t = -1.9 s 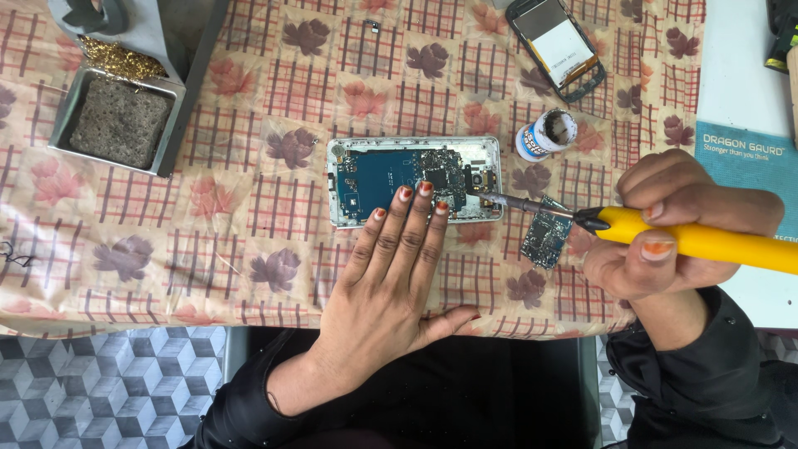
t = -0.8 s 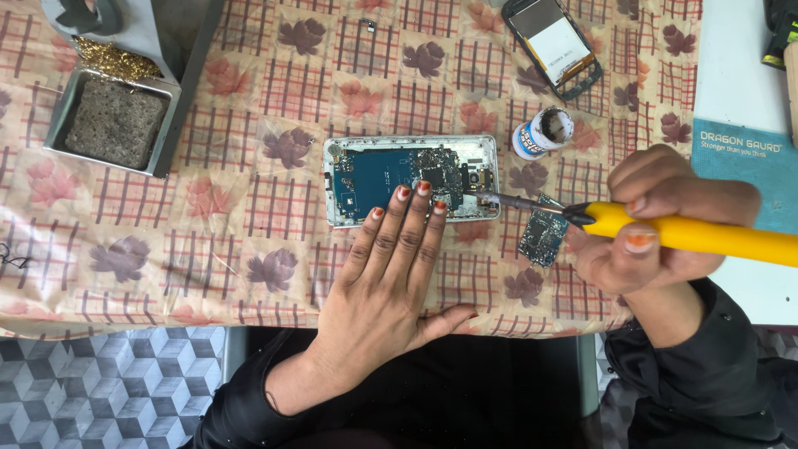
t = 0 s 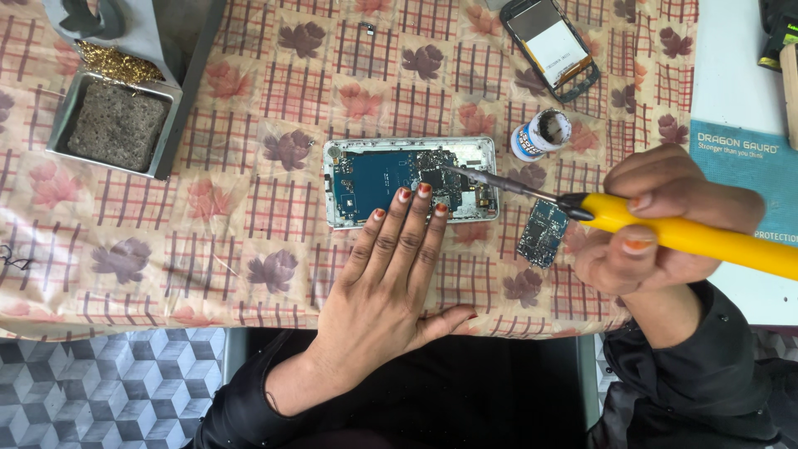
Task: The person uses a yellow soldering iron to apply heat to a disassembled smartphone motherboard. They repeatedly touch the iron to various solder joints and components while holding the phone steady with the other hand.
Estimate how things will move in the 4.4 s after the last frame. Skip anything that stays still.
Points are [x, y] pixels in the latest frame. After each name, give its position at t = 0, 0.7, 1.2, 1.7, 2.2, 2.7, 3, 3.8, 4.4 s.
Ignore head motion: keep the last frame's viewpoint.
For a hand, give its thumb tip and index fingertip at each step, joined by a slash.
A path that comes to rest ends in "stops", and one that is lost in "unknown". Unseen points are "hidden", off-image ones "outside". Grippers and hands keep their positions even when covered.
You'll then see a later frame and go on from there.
left hand: [477, 313]/[433, 207] [474, 308]/[446, 234] [474, 309]/[450, 242] [476, 308]/[456, 231] [451, 286]/[402, 199] [431, 344]/[453, 304] [192, 345]/[65, 318] [297, 306]/[164, 229] [412, 290]/[412, 247]
right hand: [636, 228]/[663, 199] [572, 221]/[609, 189] [568, 229]/[600, 196] [570, 234]/[596, 203] [564, 230]/[591, 202] [572, 231]/[595, 203] [568, 229]/[593, 201] [570, 230]/[594, 200] [559, 221]/[588, 192]

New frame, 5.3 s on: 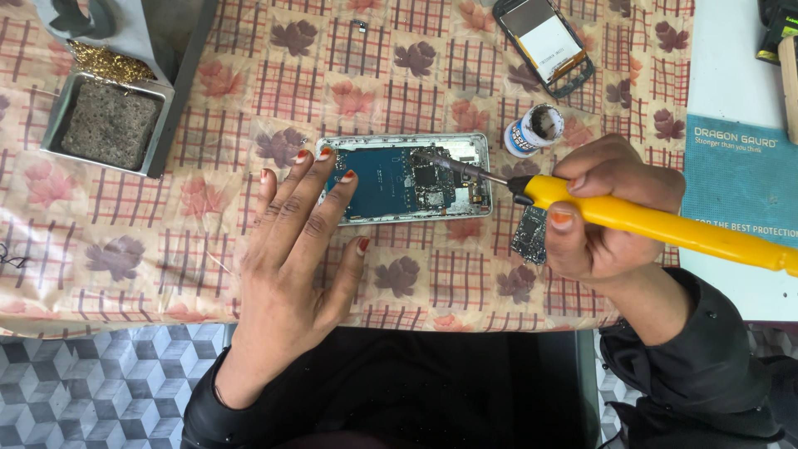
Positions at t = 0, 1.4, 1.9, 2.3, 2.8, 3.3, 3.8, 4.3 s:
left hand: [357, 244]/[346, 178] [356, 241]/[346, 175] [366, 242]/[356, 181] [362, 245]/[358, 188] [344, 255]/[357, 229] [351, 260]/[364, 238] [347, 266]/[359, 246] [343, 274]/[355, 253]
right hand: [555, 210]/[589, 178] [544, 206]/[582, 176] [540, 212]/[572, 174] [535, 218]/[552, 182] [519, 202]/[536, 164] [561, 179]/[558, 141] [595, 204]/[582, 151] [604, 193]/[589, 147]

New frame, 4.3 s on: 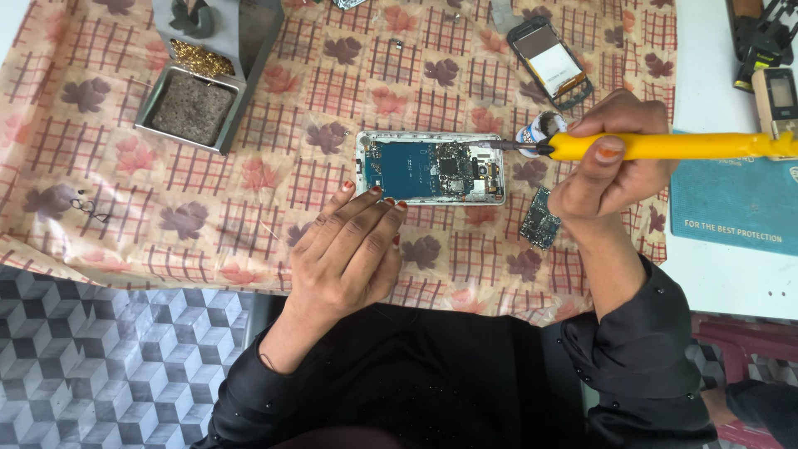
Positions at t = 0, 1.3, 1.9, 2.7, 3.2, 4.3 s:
left hand: [387, 229]/[398, 209] [416, 269]/[422, 226] [476, 310]/[498, 265] [475, 296]/[488, 243] [472, 299]/[484, 241] [471, 296]/[477, 236]
right hand: [604, 151]/[592, 125] [562, 178]/[553, 144] [553, 175]/[545, 141] [562, 170]/[556, 136] [561, 168]/[557, 135] [576, 156]/[584, 127]

